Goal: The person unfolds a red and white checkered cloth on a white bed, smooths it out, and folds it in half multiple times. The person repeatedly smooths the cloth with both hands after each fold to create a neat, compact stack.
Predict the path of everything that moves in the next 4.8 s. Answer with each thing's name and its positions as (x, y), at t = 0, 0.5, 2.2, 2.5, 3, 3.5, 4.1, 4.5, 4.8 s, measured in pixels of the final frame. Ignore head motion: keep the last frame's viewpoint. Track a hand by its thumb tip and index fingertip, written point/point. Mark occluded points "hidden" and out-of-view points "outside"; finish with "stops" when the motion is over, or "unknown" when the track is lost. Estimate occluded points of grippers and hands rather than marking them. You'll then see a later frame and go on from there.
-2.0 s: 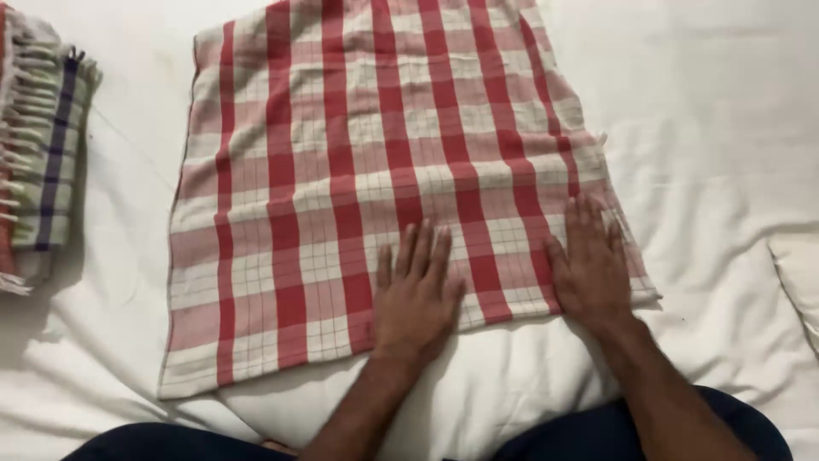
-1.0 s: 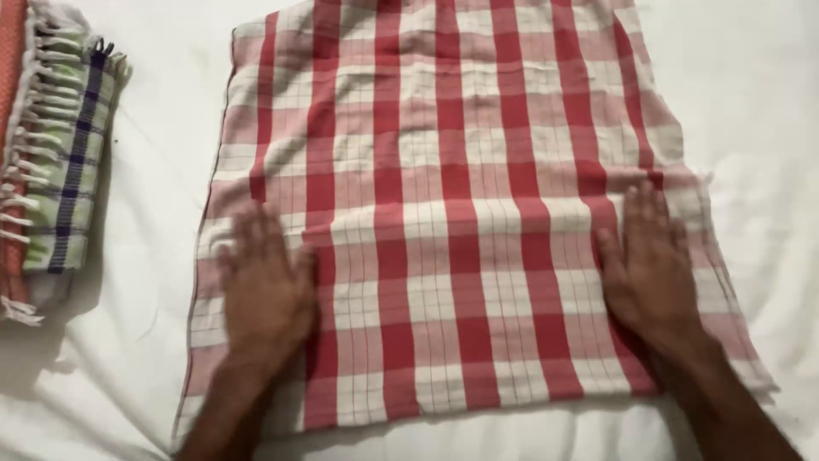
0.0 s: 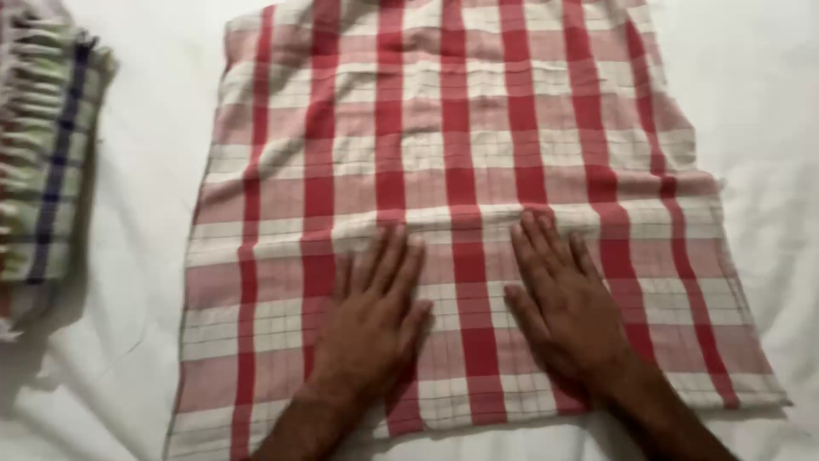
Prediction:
red and white checkered cloth: (461, 205) (461, 205) (465, 225) (461, 276) (470, 261) (474, 177) (454, 171) (443, 206) (435, 225)
left hand: (433, 304)/(422, 242) (336, 244)/(289, 198) (139, 393)/(153, 382) (178, 407)/(160, 427) (221, 186)/(181, 193) (178, 14)/(168, 27) (203, 118)/(153, 115) (234, 327)/(174, 321) (224, 375)/(190, 362)
right hand: (513, 284)/(521, 224) (623, 230)/(656, 186) (766, 348)/(761, 333) (766, 356)/(744, 343) (742, 173)/(749, 161) outside/(706, 5) (716, 79)/(723, 106) (730, 258)/(759, 277) (747, 305)/(750, 303)

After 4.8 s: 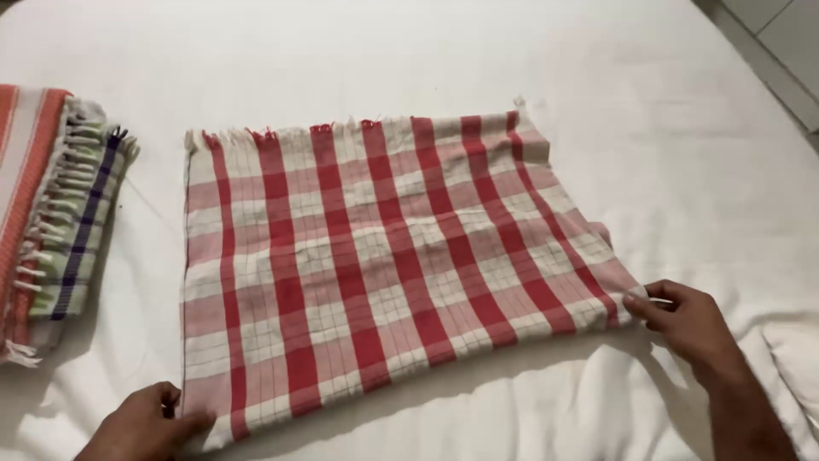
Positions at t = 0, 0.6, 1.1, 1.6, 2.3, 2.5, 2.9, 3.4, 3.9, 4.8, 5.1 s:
red and white checkered cloth: (390, 262) (389, 265) (390, 251) (393, 250) (410, 256) (410, 253) (396, 257) (396, 257) (396, 257) (390, 251) (399, 257)
left hand: (209, 415)/(175, 409) (200, 406)/(196, 381) (201, 325)/(177, 344) (198, 329)/(175, 347) (216, 342)/(186, 350) (222, 343)/(178, 333) (360, 327)/(336, 281) (298, 308)/(257, 276) (273, 305)/(216, 282) (284, 288)/(235, 258) (279, 288)/(225, 259)
right hand: (629, 301)/(636, 301) (627, 290)/(636, 284) (592, 222)/(597, 235) (610, 215)/(609, 224) (618, 306)/(629, 313) (614, 304)/(631, 304) (466, 310)/(478, 261) (498, 291)/(526, 250) (533, 282)/(570, 253) (569, 174)/(573, 177) (598, 202)/(604, 204)

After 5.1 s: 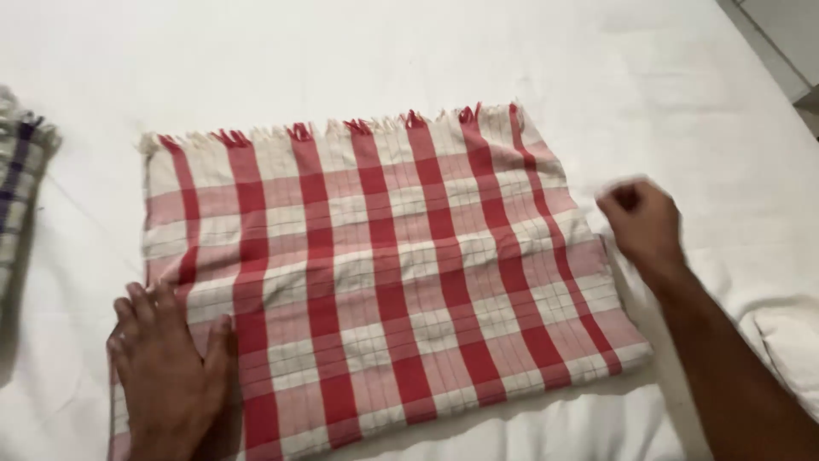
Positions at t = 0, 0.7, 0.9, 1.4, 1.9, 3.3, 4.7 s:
left hand: (223, 318)/(156, 285) (236, 340)/(177, 303) (304, 355)/(264, 304) (236, 344)/(183, 309) (259, 320)/(208, 281) (283, 321)/(257, 273) (263, 366)/(229, 322)
right hand: (597, 202)/(604, 204) (598, 295)/(618, 284) (526, 311)/(544, 275) (534, 304)/(570, 266) (497, 299)/(522, 252) (350, 296)/(364, 245) (286, 369)/(289, 315)

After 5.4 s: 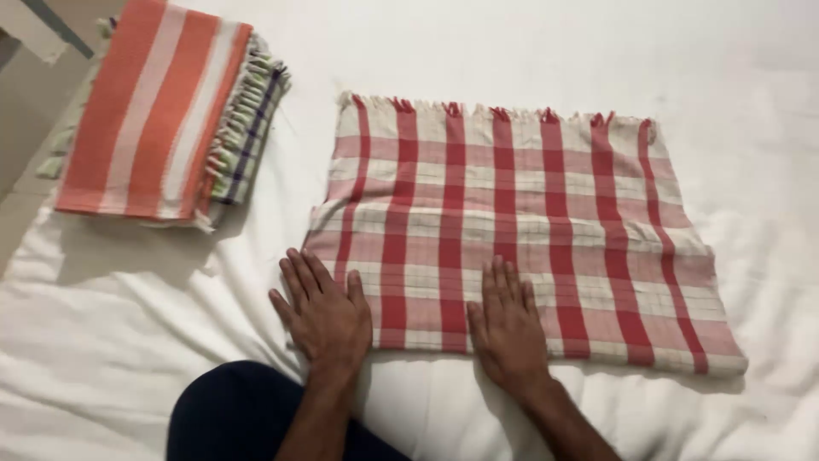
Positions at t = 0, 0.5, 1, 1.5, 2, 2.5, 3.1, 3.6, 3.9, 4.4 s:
left hand: (356, 274)/(309, 251) (448, 304)/(431, 259) (433, 290)/(408, 244) (449, 241)/(423, 204) (425, 222)/(390, 188) (402, 214)/(363, 184) (429, 249)/(398, 212) (398, 267)/(361, 236) (409, 280)/(378, 243) (369, 264)/(327, 238)
right hand: (473, 307)/(490, 267) (544, 313)/(567, 272) (587, 305)/(615, 263) (629, 266)/(661, 234) (665, 258)/(702, 234) (688, 257)/(729, 242) (685, 286)/(718, 265) (720, 316)/(758, 301) (671, 333)/(699, 302) (688, 348)/(702, 314)

